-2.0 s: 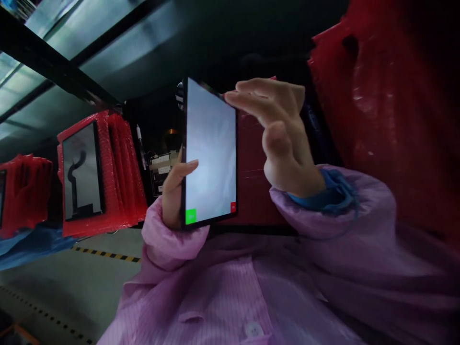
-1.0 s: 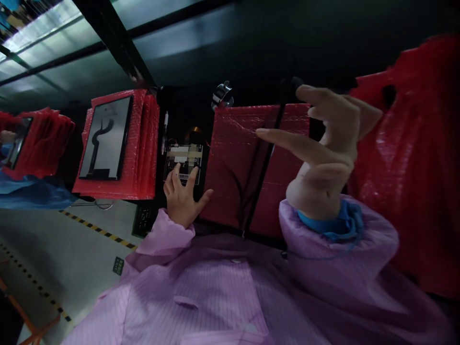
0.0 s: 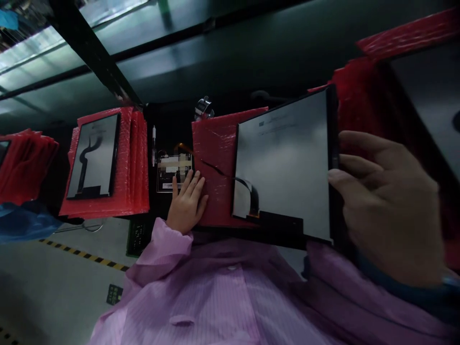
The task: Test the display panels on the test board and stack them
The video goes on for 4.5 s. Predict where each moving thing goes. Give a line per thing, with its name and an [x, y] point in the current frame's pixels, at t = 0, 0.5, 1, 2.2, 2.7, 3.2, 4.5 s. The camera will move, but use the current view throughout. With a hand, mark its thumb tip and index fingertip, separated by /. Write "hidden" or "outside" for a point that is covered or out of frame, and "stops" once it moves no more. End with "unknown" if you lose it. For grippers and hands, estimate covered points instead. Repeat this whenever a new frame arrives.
display panel with black ribbon cable: [282, 168] [256, 157] [239, 166] [234, 165] [234, 165] [234, 165] [260, 154]
red bubble wrap sleeve: [226, 171] [226, 171] [226, 171] [226, 171] [226, 171] [226, 171] [255, 151]
left hand: [204, 195]/[206, 179] [203, 193]/[203, 172] [203, 179]/[210, 162] [197, 161]/[201, 160] [200, 160]/[202, 165] [202, 158]/[204, 165] [219, 197]/[199, 173]
right hand: [321, 172]/[327, 136] [293, 166]/[300, 142] [248, 152]/[251, 145] [201, 162]/[205, 165] [208, 163]/[205, 165] [204, 162]/[208, 166] [342, 82]/[341, 90]

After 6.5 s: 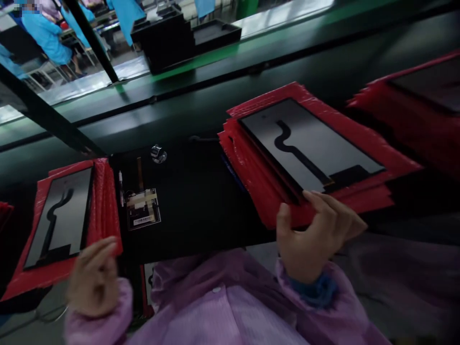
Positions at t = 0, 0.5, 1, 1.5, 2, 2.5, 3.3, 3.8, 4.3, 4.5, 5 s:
display panel with black ribbon cable: [302, 144] [302, 144] [302, 144] [226, 207] [193, 217] [197, 198] [194, 195] stops
red bubble wrap sleeve: [309, 144] [309, 144] [310, 145] [233, 203] [196, 213] [198, 202] [196, 198] stops
right hand: [280, 206]/[298, 193] [298, 204]/[302, 204] [305, 203]/[304, 204] [231, 275]/[216, 271] [216, 227]/[216, 214] [216, 213]/[218, 200] [187, 197]/[186, 189] [180, 206]/[178, 182] [184, 205]/[175, 186] [184, 204]/[175, 186] [186, 200]/[179, 183]

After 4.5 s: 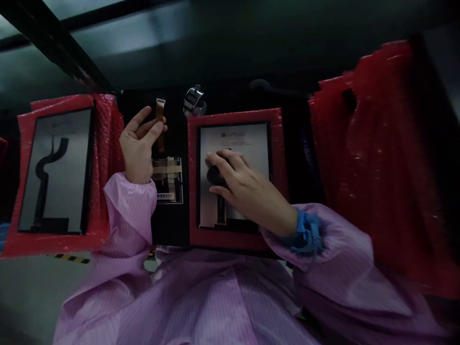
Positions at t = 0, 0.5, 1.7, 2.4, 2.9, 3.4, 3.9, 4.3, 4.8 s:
orange flex test cable: [160, 117] [163, 120] [194, 157] [195, 171] [197, 173] [198, 172] [197, 168] [177, 168] [177, 168]
left hand: [161, 121]/[149, 110] [174, 127]/[169, 115] [197, 151]/[199, 157] [200, 167]/[198, 173] [200, 169]/[198, 175] [203, 168]/[197, 174] [206, 169]/[199, 172] [171, 169]/[173, 167] [183, 198]/[179, 183]
right hand: [213, 183]/[205, 156] [217, 178]/[211, 153] [210, 176]/[217, 187] [211, 170]/[210, 177] [209, 171]/[210, 179] [208, 172]/[210, 179] [207, 171]/[208, 177] [221, 160]/[209, 158] [236, 147]/[224, 148]

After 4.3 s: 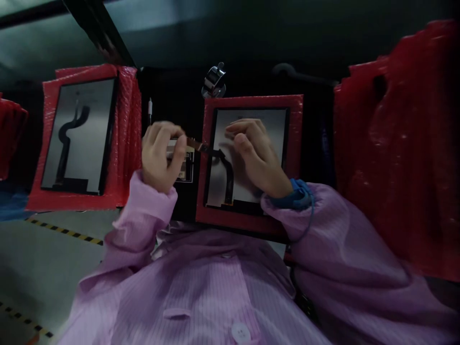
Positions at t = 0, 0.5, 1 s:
left hand: [187, 140]/[188, 142] [192, 177]/[189, 163] [204, 194]/[205, 173]
right hand: [237, 135]/[224, 136] [254, 124]/[241, 126] [275, 176]/[277, 164]

